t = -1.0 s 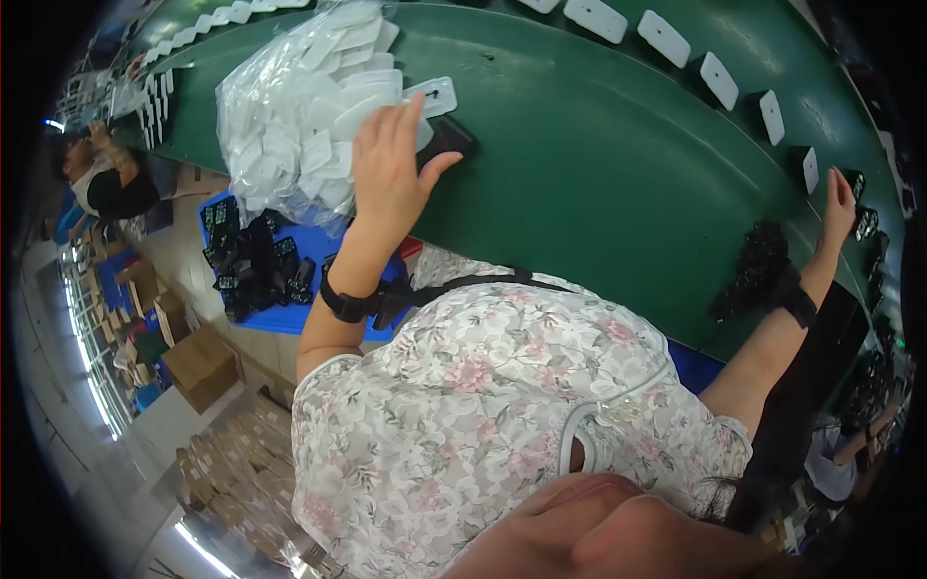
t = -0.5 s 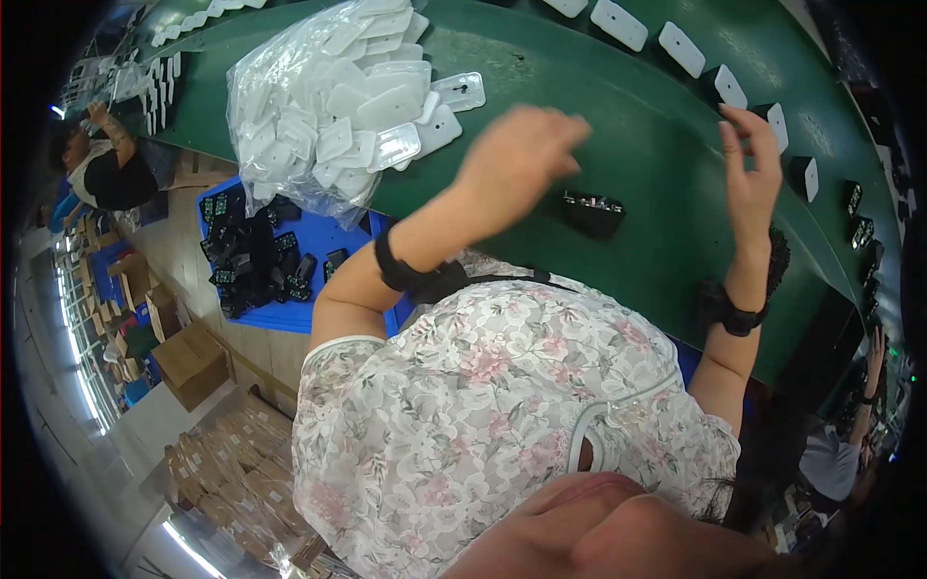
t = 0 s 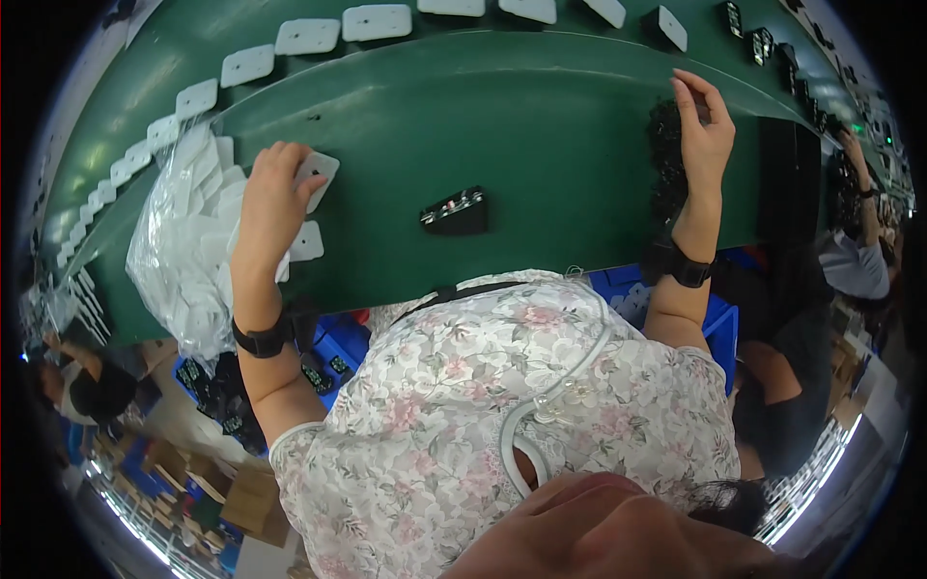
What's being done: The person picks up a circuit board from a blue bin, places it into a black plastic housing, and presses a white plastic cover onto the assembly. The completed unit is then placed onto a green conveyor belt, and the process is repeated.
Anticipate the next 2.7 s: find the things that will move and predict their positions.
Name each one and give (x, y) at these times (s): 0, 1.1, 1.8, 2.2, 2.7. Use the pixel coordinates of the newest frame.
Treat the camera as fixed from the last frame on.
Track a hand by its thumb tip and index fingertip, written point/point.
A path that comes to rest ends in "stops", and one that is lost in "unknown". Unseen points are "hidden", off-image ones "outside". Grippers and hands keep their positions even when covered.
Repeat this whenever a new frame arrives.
white plastic cover: (314, 177) (417, 124) (434, 100) (441, 101) (442, 100)
left hand: (314, 176)/(305, 153) (404, 140)/(409, 118) (450, 120)/(459, 107) (445, 119)/(440, 97) (450, 126)/(451, 113)
right hand: (678, 83)/(677, 72) (667, 106)/(672, 102) (472, 111)/(469, 82) (478, 114)/(483, 104) (470, 118)/(474, 115)

